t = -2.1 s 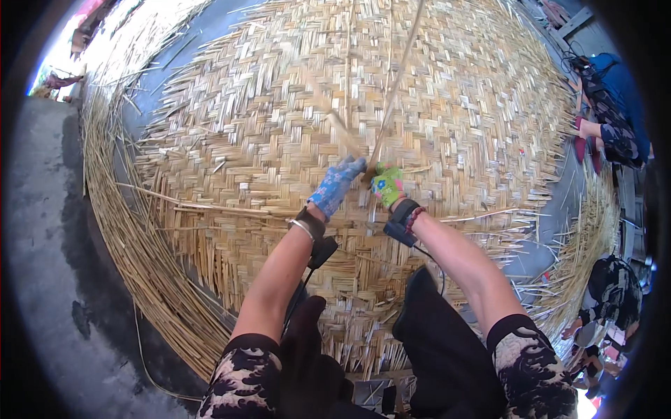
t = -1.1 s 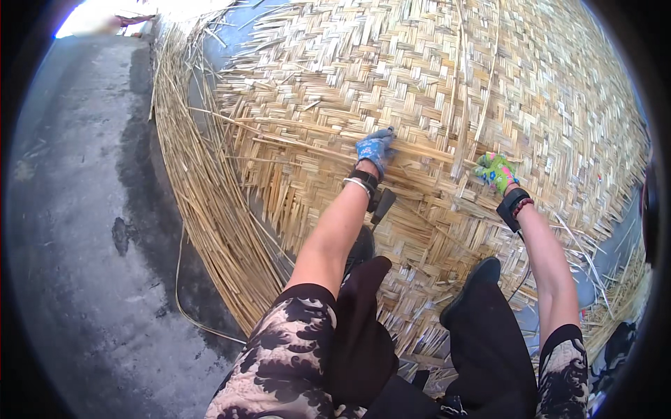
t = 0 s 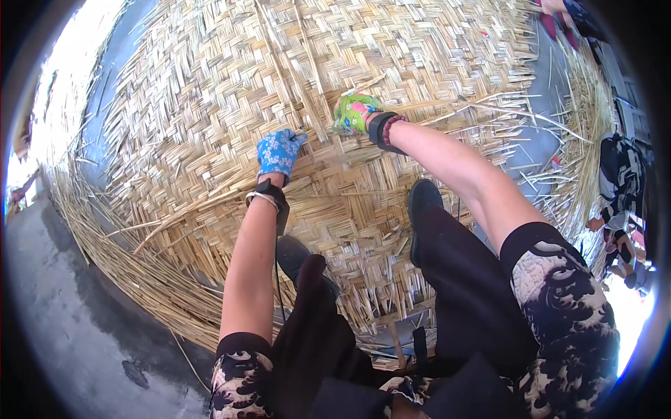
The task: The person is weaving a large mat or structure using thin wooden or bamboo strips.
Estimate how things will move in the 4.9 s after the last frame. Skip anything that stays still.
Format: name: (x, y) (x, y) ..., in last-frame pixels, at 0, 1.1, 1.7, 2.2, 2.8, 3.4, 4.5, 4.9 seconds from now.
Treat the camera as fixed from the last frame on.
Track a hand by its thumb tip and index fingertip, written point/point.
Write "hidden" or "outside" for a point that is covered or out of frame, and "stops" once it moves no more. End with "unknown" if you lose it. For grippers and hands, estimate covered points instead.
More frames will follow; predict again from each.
red-handled scissors: hidden hidden hidden (497, 275) (497, 275) hidden (513, 273) (539, 169)
long flat bamboo strip: (320, 134) (322, 141) (344, 134) (346, 125) stops
left hand: (307, 139)/(294, 140) (310, 153)/(297, 150) (350, 175)/(339, 133) (349, 176)/(338, 133) (350, 175)/(339, 135) (338, 206)/(338, 186) (303, 278)/(301, 267) (304, 280)/(299, 272)
right hand: (341, 124)/(345, 119) (342, 137)/(345, 132) (357, 124)/(360, 118) (452, 123)/(446, 119) (521, 122)/(516, 114) (461, 218)/(457, 209) (508, 261)/(509, 249) (527, 157)/(522, 153)

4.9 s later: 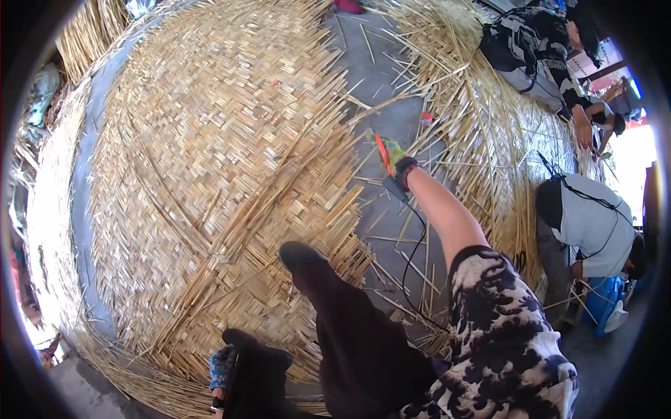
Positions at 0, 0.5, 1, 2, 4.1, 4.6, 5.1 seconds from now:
red-handled scissors: (381, 150) (375, 129) (382, 140) (394, 214) stops
thin bamboo strip: hidden hidden hidden (395, 108) (215, 219) (180, 274) (173, 273)
left hand: (236, 353)/(233, 348) (238, 353)/(235, 348) (237, 351)/(235, 346) (235, 338)/(230, 328) (176, 262)/(178, 258) (186, 256)/(186, 253) (190, 259)/(188, 256)
right hand: (380, 145)/(379, 144) (369, 118)/(366, 117) (379, 130)/(374, 131) (366, 142)/(354, 141) (261, 152)/(259, 151) (201, 245)/(203, 238) (201, 250)/(200, 250)

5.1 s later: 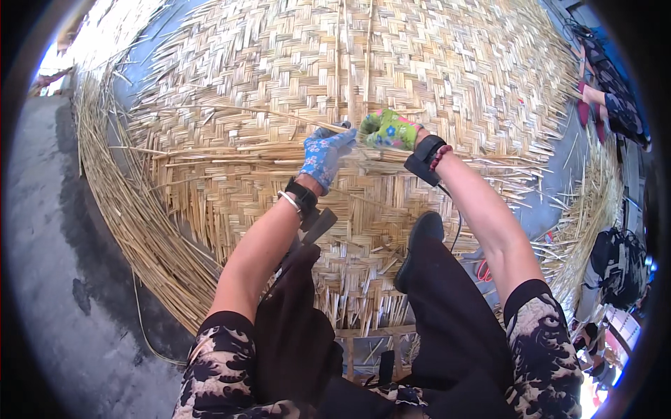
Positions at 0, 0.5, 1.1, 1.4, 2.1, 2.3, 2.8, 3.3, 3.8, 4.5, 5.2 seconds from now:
thin bamboo strip: (299, 117) (275, 116) (292, 120) (278, 112) (277, 129) (267, 124) (288, 128) (364, 143) (364, 143) (399, 115) (324, 124)
narrow bamboo mat strip: (338, 68) (338, 68) (338, 68) (338, 68) (338, 68) (338, 68) (338, 68) (338, 68) (333, 61) (307, 16) (344, 48)
narrow bamboo mat strip: (368, 68) (368, 68) (368, 68) (368, 68) (368, 68) (368, 68) (368, 68) (368, 68) (362, 56) (394, 32) (368, 58)
left hand: (351, 133)/(348, 127) (317, 124)/(315, 122) (336, 130)/(333, 126) (335, 129)/(330, 124) (321, 127)/(315, 121) (310, 130)/(304, 125) (265, 121)/(261, 118) (336, 104)/(340, 112) (342, 92)/(354, 96) (324, 111)/(324, 109) (303, 112)/(303, 113)
right hand: (366, 136)/(359, 132) (372, 131)/(362, 134) (348, 133)/(345, 133) (355, 127)/(347, 132) (354, 148)/(350, 147) (354, 151)/(354, 151) (376, 150)/(377, 148) (402, 103)/(390, 101) (366, 114)/(367, 106) (363, 116)/(361, 112) (369, 128)/(371, 123)

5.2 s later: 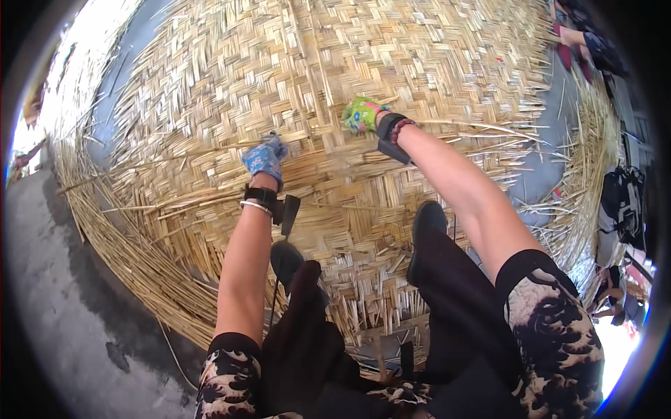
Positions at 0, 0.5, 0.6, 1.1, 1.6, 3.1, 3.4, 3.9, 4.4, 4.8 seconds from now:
thin bamboo strip: (299, 136) (312, 150) (310, 149) (321, 145) (307, 146) hidden hidden hidden hidden hidden
long wide split bamboo strip: hidden hidden hidden hidden hidden (219, 333) (288, 374) (393, 331) (610, 207) (572, 328)
left hand: (273, 132)/(273, 133) (273, 149)/(275, 148) (275, 154)/(274, 150) (281, 165)/(280, 168) (275, 151)/(276, 151) (224, 338)/(221, 321) (298, 397)/(300, 375) outside outside outside
right hand: (346, 128)/(346, 121) (344, 131)/(348, 129) (348, 132)/(354, 129) (357, 134)/(360, 134) (342, 130)/(345, 120) (308, 294)/(299, 267) (219, 321)/(204, 304) (586, 216)/(576, 214) (626, 211)/(623, 206) outside

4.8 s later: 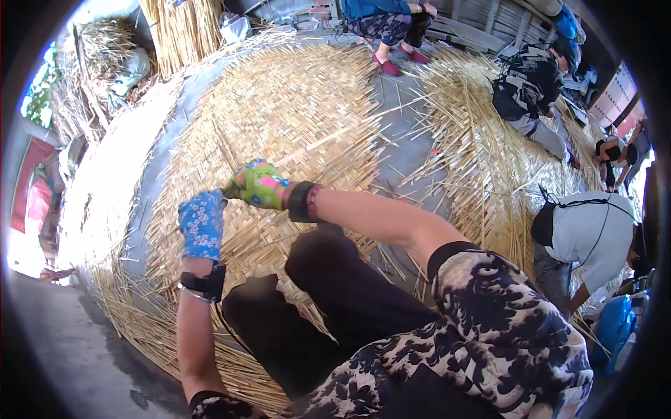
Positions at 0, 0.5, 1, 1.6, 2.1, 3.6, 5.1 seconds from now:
long wide split bamboo strip: (294, 159) (248, 181) (219, 195) (218, 209) (220, 212) (212, 214) (200, 215)
left hand: (221, 216)/(218, 199) (175, 205)/(180, 205) (163, 222)/(162, 221) (169, 218)/(169, 220) (165, 223)/(162, 216) (166, 228)/(162, 224) (176, 224)/(177, 214)
right hand: (238, 194)/(234, 191) (210, 204)/(207, 199) (205, 203)/(203, 199) (219, 207)/(215, 202) (206, 215)/(200, 217) (188, 222)/(188, 218) (197, 219)/(192, 217)

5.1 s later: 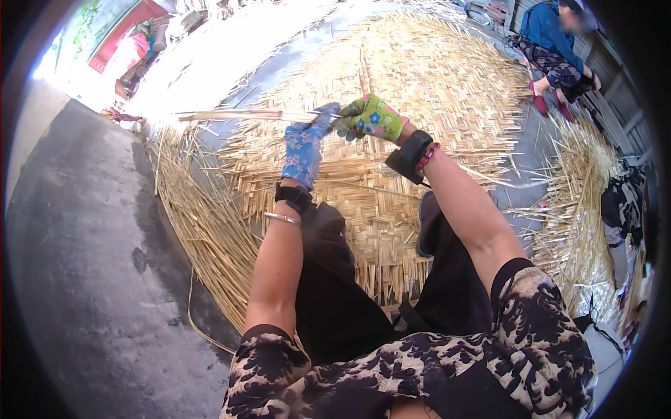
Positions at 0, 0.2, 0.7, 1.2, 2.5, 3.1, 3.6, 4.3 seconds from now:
long wide split bamboo strip: (356, 122) (355, 126) (337, 122) (333, 121) (357, 122) (340, 121) (330, 129) (323, 126)
left hand: (329, 114)/(332, 106) (302, 109)/(307, 105) (319, 113)/(323, 111) (309, 111)/(313, 106) (302, 108)/(306, 104) (325, 111)/(328, 110) (299, 114)/(303, 115) (281, 113)/(281, 115)
right hand: (348, 123)/(341, 119) (360, 125)/(356, 118) (362, 113)/(352, 111) (359, 116)/(351, 112) (366, 124)/(368, 126) (361, 127)/(362, 132) (371, 135)/(370, 130) (398, 138)/(397, 138)

